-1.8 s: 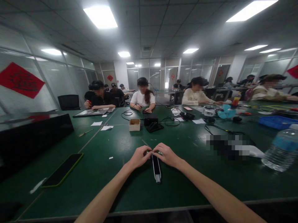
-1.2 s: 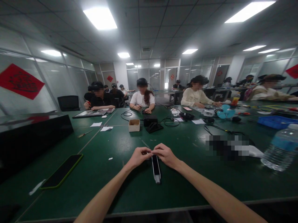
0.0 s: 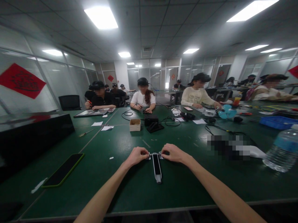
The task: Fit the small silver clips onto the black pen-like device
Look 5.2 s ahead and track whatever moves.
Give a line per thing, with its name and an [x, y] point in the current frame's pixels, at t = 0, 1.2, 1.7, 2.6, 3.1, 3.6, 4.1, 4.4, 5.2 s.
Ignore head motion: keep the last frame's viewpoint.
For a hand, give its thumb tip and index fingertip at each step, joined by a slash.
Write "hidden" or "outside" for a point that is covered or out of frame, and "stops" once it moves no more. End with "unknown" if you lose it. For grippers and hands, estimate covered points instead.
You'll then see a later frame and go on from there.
black pen-like device with silver edges: [157, 167] [157, 167] [157, 167] [157, 167] [157, 167] [158, 168] [170, 144] hidden hidden
bunch of small silver clips: [149, 156] [150, 156] [150, 156] [149, 156] [149, 157] [148, 157] [164, 146] [185, 133] [187, 132]
left hand: [149, 156]/[150, 156] [150, 157]/[149, 156] [150, 157]/[149, 155] [149, 156]/[149, 156] [146, 154]/[149, 155] [144, 151]/[147, 152] [144, 153]/[146, 153] [144, 155]/[146, 155] [144, 155]/[147, 155]
right hand: [162, 155]/[162, 155] [161, 155]/[162, 155] [161, 155]/[162, 155] [161, 155]/[162, 155] [162, 154]/[162, 156] [153, 162]/[155, 159] [171, 147]/[173, 145] [190, 134]/[192, 134] [188, 130]/[188, 131]

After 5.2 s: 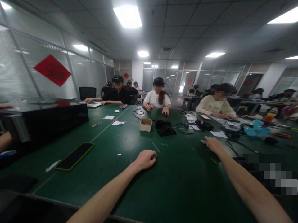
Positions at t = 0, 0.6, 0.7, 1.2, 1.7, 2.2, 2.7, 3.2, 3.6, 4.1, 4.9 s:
right hand: [205, 140]/[205, 141] [206, 141]/[203, 141] [205, 141]/[203, 140] [206, 142]/[202, 141] [204, 140]/[203, 140] [205, 141]/[202, 138] [217, 144]/[215, 146] [216, 143]/[215, 145] [215, 143]/[215, 144] [216, 144]/[215, 146] [208, 145]/[215, 149]

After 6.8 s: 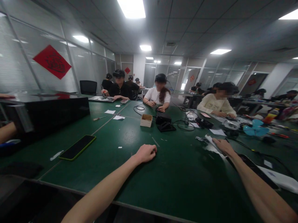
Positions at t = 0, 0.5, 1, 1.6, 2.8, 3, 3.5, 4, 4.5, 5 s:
black pen-like device with silver edges: [214, 145] [217, 146] [197, 154] [164, 167] stops
right hand: [213, 139]/[214, 144] [218, 138]/[220, 147] unknown

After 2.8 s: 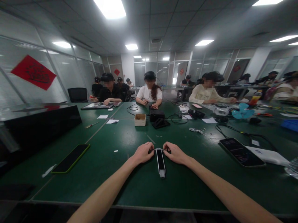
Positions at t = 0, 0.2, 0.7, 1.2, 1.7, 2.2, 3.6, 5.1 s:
bunch of small silver clips: [197, 131] [197, 131] [197, 131] [197, 131] [197, 131] [194, 130] [181, 149] [181, 149]
right hand: [164, 151]/[164, 150] [164, 151]/[164, 150] [164, 150]/[164, 151] [164, 150]/[164, 151] [178, 137]/[179, 134] [195, 125]/[200, 126] [185, 145]/[184, 139] [166, 148]/[165, 149]

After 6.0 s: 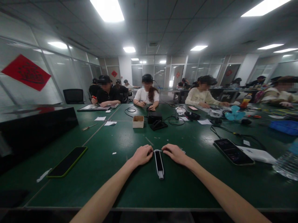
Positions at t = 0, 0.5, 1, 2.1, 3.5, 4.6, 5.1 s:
right hand: [164, 151]/[162, 151] [161, 152]/[159, 151] [178, 143]/[176, 143] [180, 145]/[180, 147] [164, 152]/[162, 151] [164, 153]/[162, 151] [162, 153]/[161, 151]

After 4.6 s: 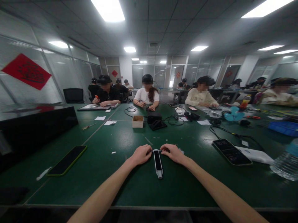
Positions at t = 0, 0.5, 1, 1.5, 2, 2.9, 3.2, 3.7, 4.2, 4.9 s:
right hand: [163, 152]/[161, 151] [161, 152]/[159, 151] [159, 152]/[159, 151] [160, 152]/[158, 151] [160, 152]/[158, 151] [161, 151]/[160, 148] [175, 145]/[176, 145] [182, 152]/[179, 149] stops

